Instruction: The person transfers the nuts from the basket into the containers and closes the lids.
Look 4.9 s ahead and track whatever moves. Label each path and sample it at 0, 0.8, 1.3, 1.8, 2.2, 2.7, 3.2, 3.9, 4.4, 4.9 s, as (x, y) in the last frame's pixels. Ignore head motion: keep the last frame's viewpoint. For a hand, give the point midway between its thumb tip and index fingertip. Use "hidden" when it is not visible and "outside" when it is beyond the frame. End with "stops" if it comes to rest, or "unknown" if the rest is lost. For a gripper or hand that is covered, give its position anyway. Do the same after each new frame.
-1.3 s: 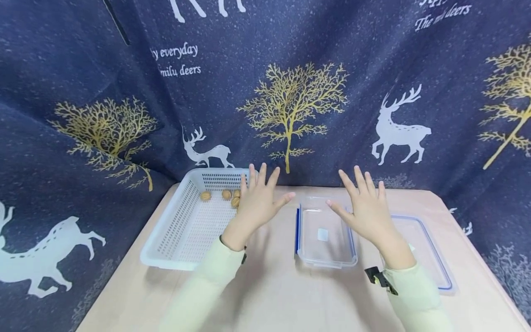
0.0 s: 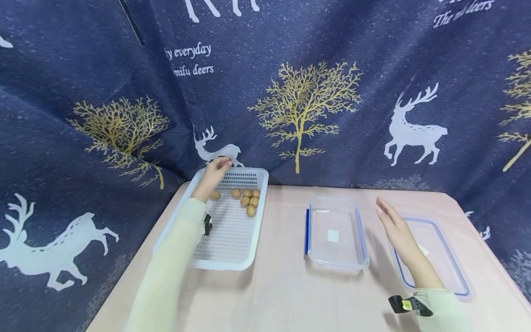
brown walnut: (215, 196) (215, 196) (215, 196) (217, 194) (217, 194) (218, 195) (219, 193) (223, 182) (229, 175) (244, 164)
left hand: (228, 160) (208, 175) (212, 187) (216, 191) (215, 192) (218, 194) (216, 193) (219, 180) (225, 173) (239, 162)
right hand: (380, 203) (368, 218) (366, 220) (365, 222) stops

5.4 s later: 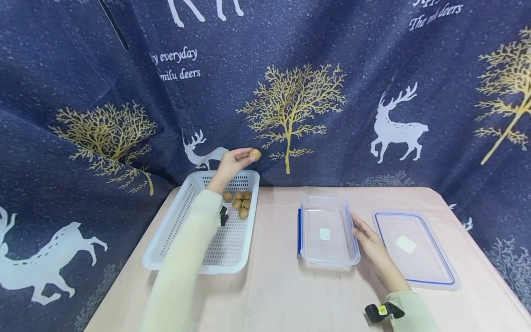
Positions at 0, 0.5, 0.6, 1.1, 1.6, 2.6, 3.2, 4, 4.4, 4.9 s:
brown walnut: (255, 154) (283, 152) (289, 152) (315, 167) (327, 187) (340, 219) (339, 226) stops
left hand: (252, 153) (281, 150) (288, 152) (313, 167) (326, 187) (340, 218) (338, 221) (331, 187) (310, 158) (264, 147)

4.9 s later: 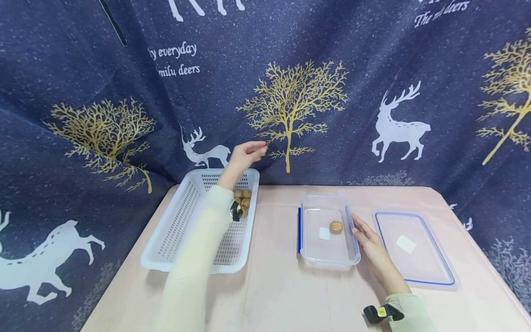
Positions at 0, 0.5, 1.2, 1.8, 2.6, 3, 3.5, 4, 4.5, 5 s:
brown walnut: (226, 195) (226, 195) (226, 195) (226, 195) (228, 196) (227, 196) (226, 186) (233, 177) (247, 166) (272, 156)
left hand: (264, 145) (236, 163) (220, 184) (224, 193) (226, 197) (225, 197) (223, 188) (229, 177) (244, 167) (268, 154)

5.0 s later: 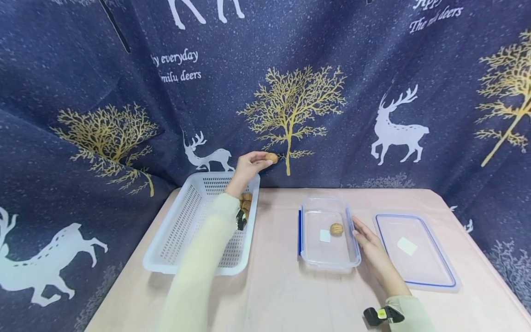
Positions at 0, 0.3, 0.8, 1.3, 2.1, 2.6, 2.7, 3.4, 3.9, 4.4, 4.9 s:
brown walnut: (272, 159) (287, 155) (311, 167) (324, 188) (338, 209) (338, 213) (338, 213) (337, 218) stops
left hand: (268, 157) (284, 154) (309, 167) (322, 188) (338, 211) (338, 215) (338, 215) (332, 213) (325, 198) (316, 173) (274, 159)

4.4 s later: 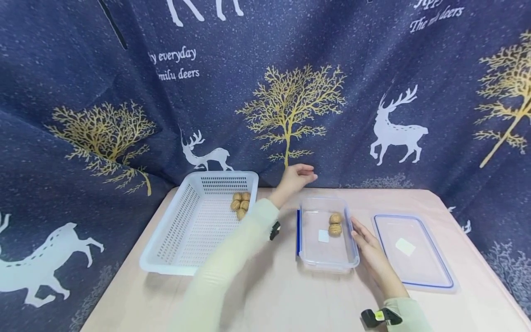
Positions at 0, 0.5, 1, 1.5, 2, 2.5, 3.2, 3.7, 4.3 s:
brown walnut: (236, 205) (236, 205) (236, 205) (236, 205) (236, 205) (236, 205) (235, 204) (235, 197) (236, 180)
left hand: (315, 173) (273, 159) (242, 172) (229, 187) (228, 197) (231, 203) (232, 203) (230, 196) (232, 180)

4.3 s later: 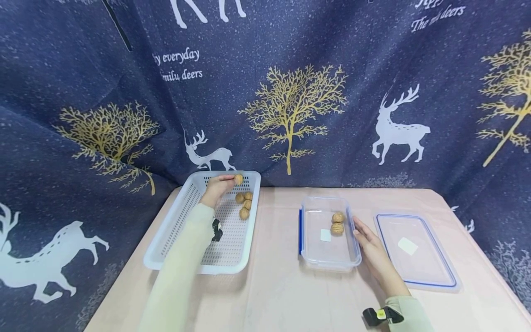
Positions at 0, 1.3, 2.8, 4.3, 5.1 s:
brown walnut: (238, 179) (293, 168) (342, 227) (343, 256) (343, 256)
left hand: (234, 179) (290, 167) (340, 227) (342, 230) (313, 177)

